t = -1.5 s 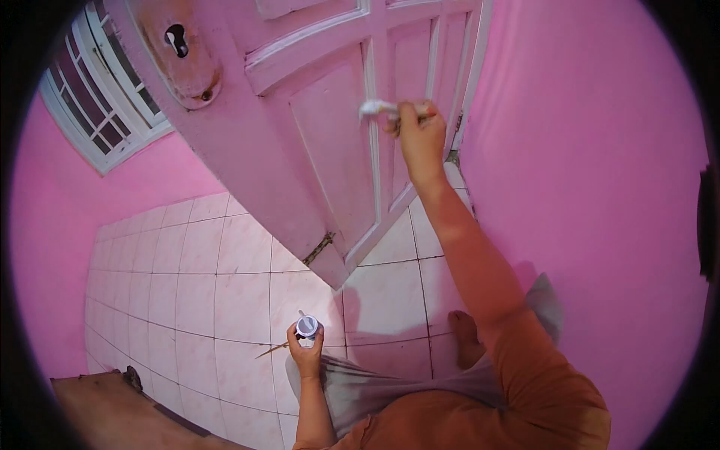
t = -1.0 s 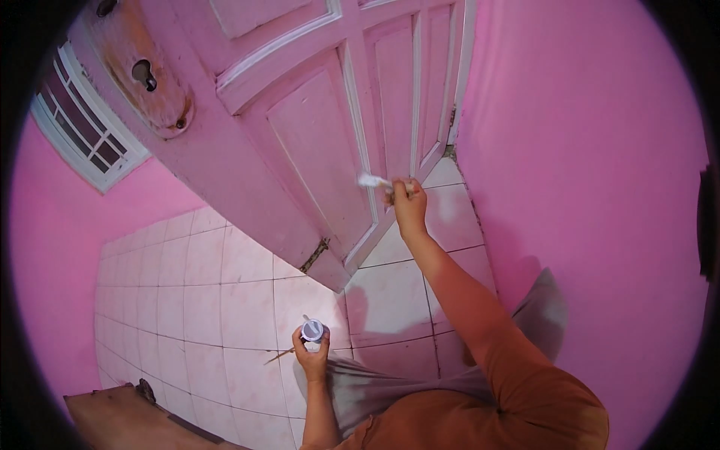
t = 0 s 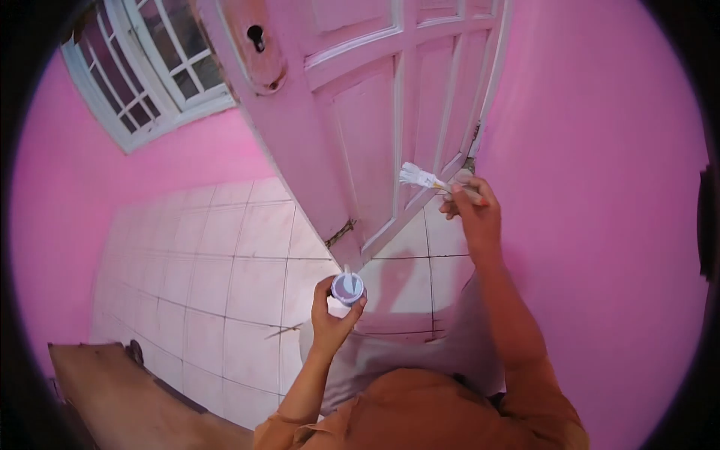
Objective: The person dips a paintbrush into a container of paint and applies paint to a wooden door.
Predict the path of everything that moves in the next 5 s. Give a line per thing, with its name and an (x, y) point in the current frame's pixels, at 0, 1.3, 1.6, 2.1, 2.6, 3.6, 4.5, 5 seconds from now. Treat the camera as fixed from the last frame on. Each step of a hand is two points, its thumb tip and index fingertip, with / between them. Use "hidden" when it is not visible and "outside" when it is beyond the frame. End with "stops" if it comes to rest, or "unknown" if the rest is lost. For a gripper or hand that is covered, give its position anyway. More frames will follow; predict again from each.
wooden-handled paintbrush: (436, 184) (380, 237) (396, 226) (409, 221) (430, 98) (362, 108) (389, 98) (379, 100)
small paint container: (348, 289) (364, 260) (368, 253) (373, 238) (363, 252) (354, 268) (357, 273) (352, 276)
left hand: (362, 300)/(338, 278) (377, 273)/(351, 246) (381, 265)/(355, 241) (388, 252)/(361, 226) (380, 263)/(353, 240) (371, 278)/(346, 259) (373, 284)/(348, 264) (367, 287)/(343, 267)
right hand: (458, 184)/(456, 182) (383, 235)/(387, 232) (411, 209)/(408, 213) (428, 204)/(425, 213) (451, 103)/(445, 103) (365, 128)/(368, 109) (391, 107)/(399, 94) (391, 98)/(387, 97)

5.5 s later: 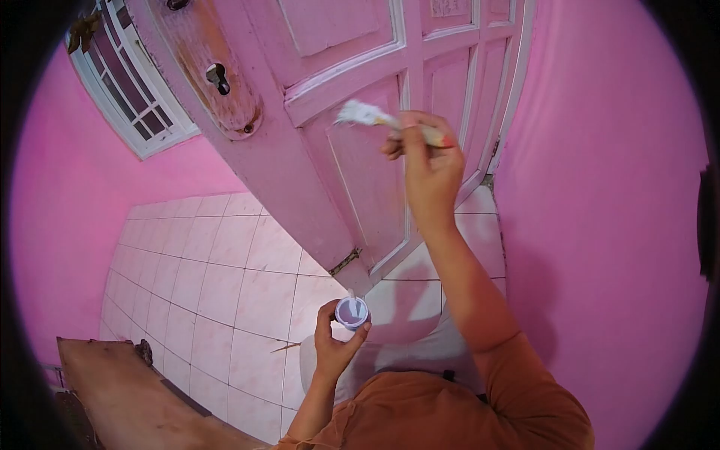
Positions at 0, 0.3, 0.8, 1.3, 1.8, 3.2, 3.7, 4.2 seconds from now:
wooden-handled paintbrush: (390, 121) (352, 156) (369, 160) (434, 110) (434, 105) (435, 155) (438, 131) (428, 110)
right hand: (406, 122)/(405, 117) (361, 159)/(365, 158) (382, 166)/(387, 166) (452, 115)/(448, 118) (449, 104)/(445, 107) (435, 157)/(442, 154) (439, 145)/(446, 132) (429, 139)/(433, 118)

